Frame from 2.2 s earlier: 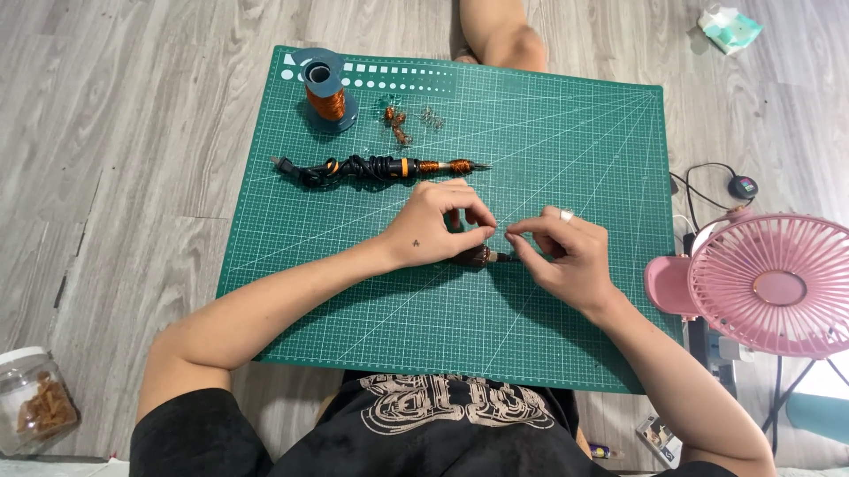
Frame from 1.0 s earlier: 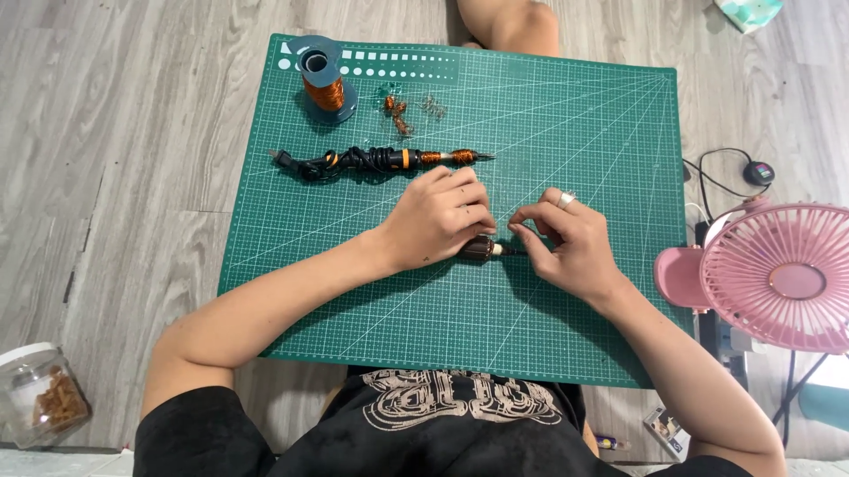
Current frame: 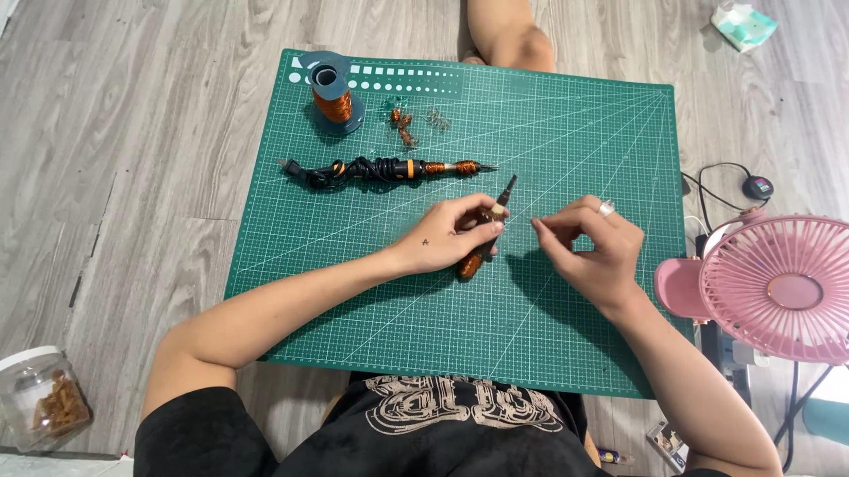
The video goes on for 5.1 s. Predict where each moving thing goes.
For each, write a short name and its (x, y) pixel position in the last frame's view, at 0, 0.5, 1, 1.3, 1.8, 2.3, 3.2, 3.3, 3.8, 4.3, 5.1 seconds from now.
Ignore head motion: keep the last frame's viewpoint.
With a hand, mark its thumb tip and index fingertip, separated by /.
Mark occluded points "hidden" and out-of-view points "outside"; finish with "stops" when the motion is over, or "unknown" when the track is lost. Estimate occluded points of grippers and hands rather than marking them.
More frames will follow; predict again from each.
brown-handled screwdriver wrapped with copper wire: (486, 231) (474, 226) (460, 230) (457, 231) (457, 231) (461, 234) (455, 228) (456, 229) stops
right hand: (538, 215)/(545, 222) (532, 217)/(526, 218) (525, 226)/(519, 226) (520, 229)/(517, 229) (518, 238)/(513, 234) (523, 237)/(517, 231) (473, 270)/(461, 270) (474, 267)/(466, 270) (471, 267)/(473, 273) (473, 266)/(473, 270) (523, 222)/(517, 225)

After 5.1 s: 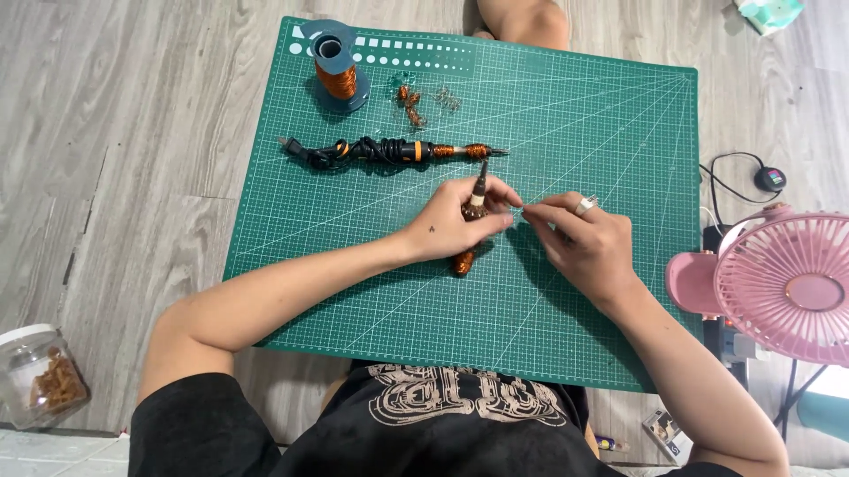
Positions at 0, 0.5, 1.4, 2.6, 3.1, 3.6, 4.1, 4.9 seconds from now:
brown-handled screwdriver wrapped with copper wire: (472, 217) (484, 226) (489, 205) (491, 205) (493, 203) (491, 205) (488, 204) (493, 218)
left hand: (505, 220)/(515, 203) (504, 239)/(508, 194) (515, 209)/(527, 173) (513, 209)/(526, 182) (507, 199)/(523, 177) (504, 195)/(522, 185) (505, 198)/(517, 191) (520, 216)/(526, 212)
right hand: (538, 208)/(531, 210) (557, 199)/(552, 197) (540, 211)/(537, 210) (532, 213)/(535, 215) (526, 215)/(530, 218) (525, 214)/(528, 221) (519, 215)/(525, 219) (547, 217)/(539, 224)

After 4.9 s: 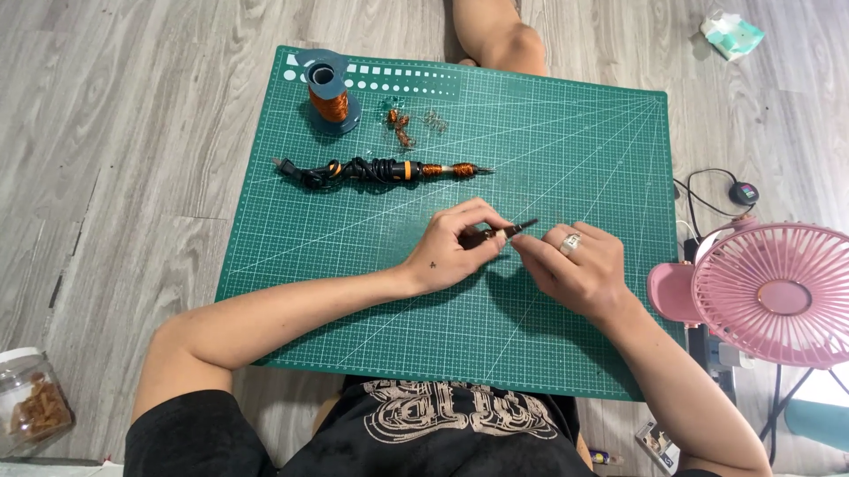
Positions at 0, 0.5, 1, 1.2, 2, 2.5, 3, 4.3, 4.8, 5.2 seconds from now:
brown-handled screwdriver wrapped with copper wire: (478, 237) (483, 263) (483, 265) (475, 249) (478, 251) (487, 258) (483, 259) (484, 252) (488, 264) (476, 255)
left hand: (503, 235)/(509, 231) (508, 274)/(508, 253) (509, 269)/(507, 258) (501, 248)/(499, 240) (504, 254)/(501, 243) (506, 260)/(503, 254) (505, 264)/(507, 250) (504, 251)/(502, 246) (506, 268)/(504, 260) (500, 256)/(499, 246)
right hand: (528, 236)/(520, 242) (524, 243)/(525, 242) (517, 249)/(518, 240) (513, 250)/(513, 242) (520, 245)/(516, 253) (516, 250)/(514, 256) (515, 247)/(516, 243) (514, 258)/(526, 265) (521, 246)/(521, 249) (513, 241)/(511, 236)

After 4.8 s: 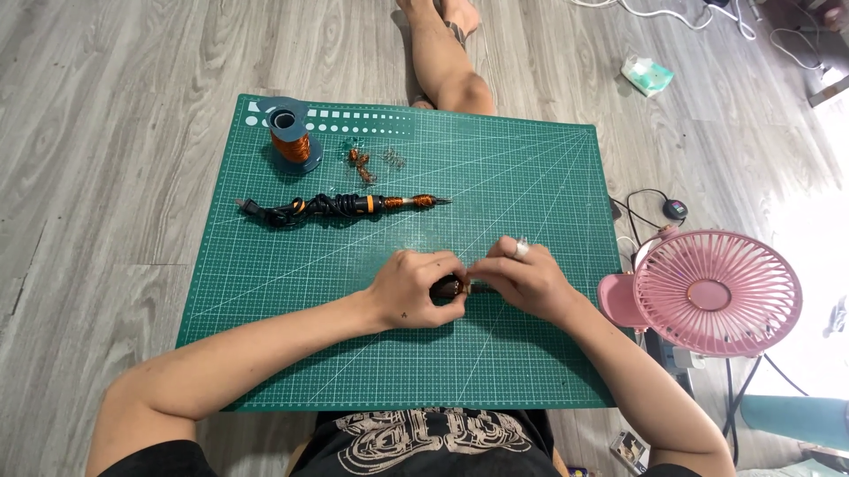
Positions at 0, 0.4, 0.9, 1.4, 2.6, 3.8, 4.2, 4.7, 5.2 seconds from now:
brown-handled screwdriver wrapped with copper wire: (447, 288) (435, 280) (425, 258) (423, 252) (436, 261) (438, 269) stops
left hand: (464, 290)/(462, 283) (457, 279)/(456, 270) (445, 251)/(443, 245) (444, 247)/(442, 242) (461, 263)/(459, 256) (454, 276)/(459, 268) (458, 283)/(461, 276) (460, 281)/(464, 264) (462, 274)/(455, 272)
right hand: (476, 268)/(476, 271) (469, 264)/(467, 261) (461, 269)/(459, 270) (465, 272)/(464, 273) (463, 266)/(463, 250) (465, 275)/(463, 274) (466, 283)/(467, 285) (469, 275)/(473, 275) (467, 275)/(465, 272)

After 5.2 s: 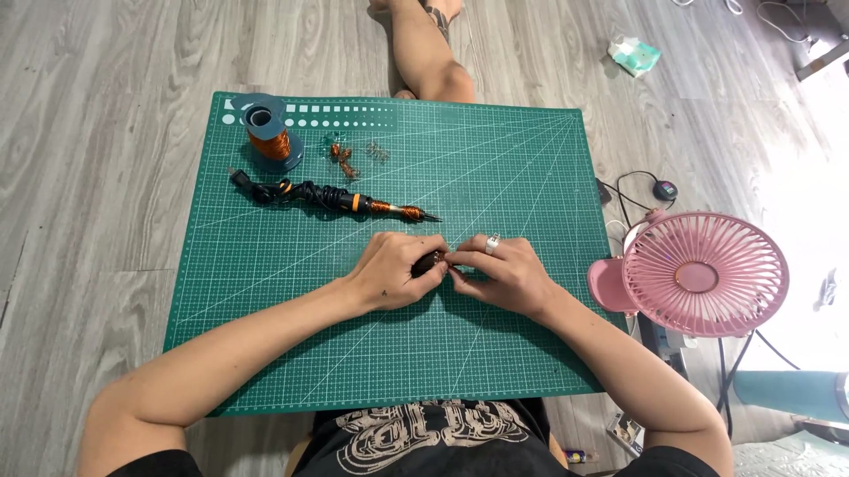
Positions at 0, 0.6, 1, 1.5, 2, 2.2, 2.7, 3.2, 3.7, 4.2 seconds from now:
brown-handled screwdriver wrapped with copper wire: (428, 262) (416, 254) (404, 242) (406, 248) (412, 251) (400, 234) (417, 268) (412, 255) (414, 259) (407, 253)
left hand: (446, 264)/(440, 262) (435, 247)/(428, 258) (422, 235)/(417, 244) (425, 242)/(428, 244) (430, 246)/(433, 246) (418, 232)/(427, 235) (433, 266)/(456, 254) (434, 255)/(437, 252) (432, 260)/(434, 253) (427, 255)/(431, 250)
right hand: (451, 265)/(449, 262) (447, 258)/(444, 240) (454, 258)/(434, 259) (468, 250)/(450, 253) (508, 211)/(486, 222) (506, 221)/(485, 233) (486, 223)/(469, 234) (465, 247)/(441, 210) (452, 250)/(445, 239) (480, 237)/(462, 237)

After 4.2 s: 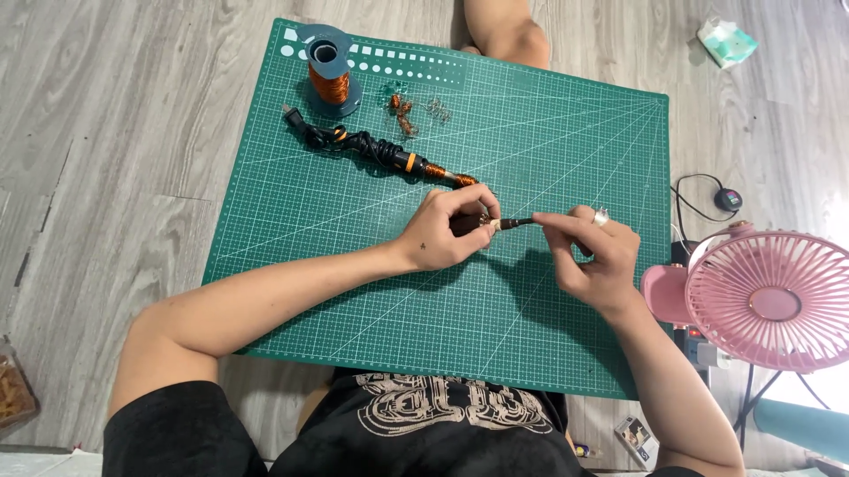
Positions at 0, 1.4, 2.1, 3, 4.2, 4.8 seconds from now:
brown-handled screwdriver wrapped with copper wire: (468, 224) (483, 249) (486, 243) (487, 244) (488, 251) (486, 239)
left hand: (489, 229)/(495, 225) (495, 251)/(501, 234) (497, 249)/(502, 228) (497, 250)/(503, 231) (497, 258)/(508, 239) (499, 243)/(502, 224)
right hand: (552, 219)/(535, 216) (511, 228)/(514, 226) (516, 232)/(519, 229) (515, 238)/(517, 238) (520, 232)/(525, 233) (520, 233)/(509, 238)

